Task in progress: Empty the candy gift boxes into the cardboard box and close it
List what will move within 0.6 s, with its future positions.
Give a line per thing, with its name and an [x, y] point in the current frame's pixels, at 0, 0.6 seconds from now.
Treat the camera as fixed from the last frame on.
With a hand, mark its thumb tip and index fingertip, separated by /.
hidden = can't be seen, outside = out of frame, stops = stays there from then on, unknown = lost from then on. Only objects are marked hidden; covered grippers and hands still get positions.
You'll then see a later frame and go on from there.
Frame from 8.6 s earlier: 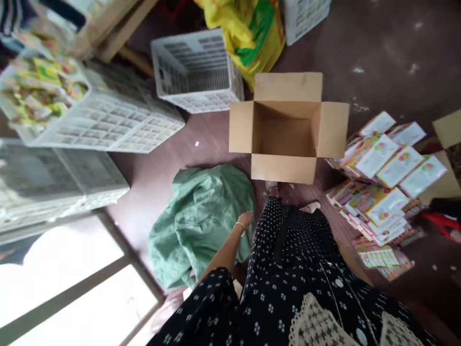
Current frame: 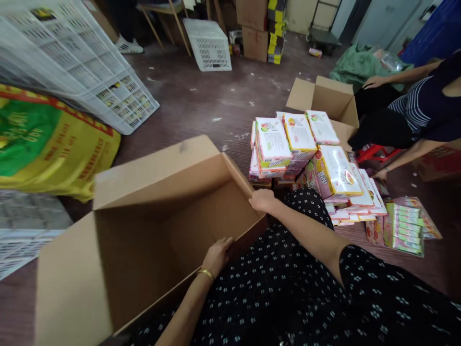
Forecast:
left hand: [231, 247]/[232, 251] [229, 228]/[230, 227]

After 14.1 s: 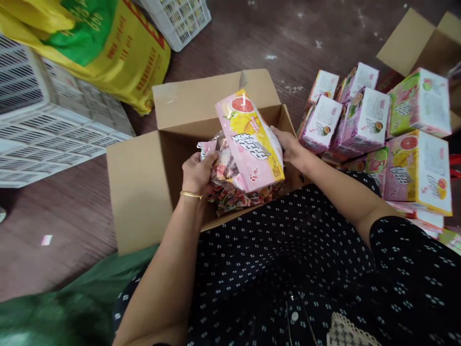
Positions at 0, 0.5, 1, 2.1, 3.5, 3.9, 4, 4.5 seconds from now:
pink and yellow candy gift box: [246, 142] [241, 144] [231, 136] [247, 131] [258, 139] [225, 166] [226, 172] [239, 130]
left hand: [219, 150]/[213, 157] [212, 145]/[213, 152] [205, 150]/[203, 156] [201, 146]/[206, 160] [213, 175]/[231, 184] [177, 170]/[192, 182] [192, 175]/[211, 175] [234, 173]/[231, 178]
right hand: [263, 122]/[260, 135] [257, 129]/[250, 140] [250, 130]/[248, 141] unknown

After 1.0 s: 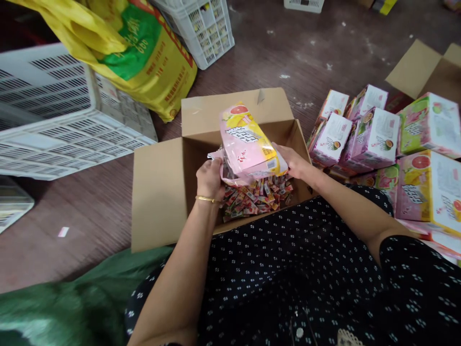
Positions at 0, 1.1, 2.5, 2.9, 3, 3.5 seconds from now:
pink and yellow candy gift box: [249, 146] [266, 142] [278, 151] [244, 173] [244, 179] [258, 141]
left hand: [224, 158]/[223, 163] [223, 153]/[226, 167] [237, 181]/[248, 191] [205, 175]/[214, 186] [217, 180]/[231, 181] [250, 181]/[246, 184]

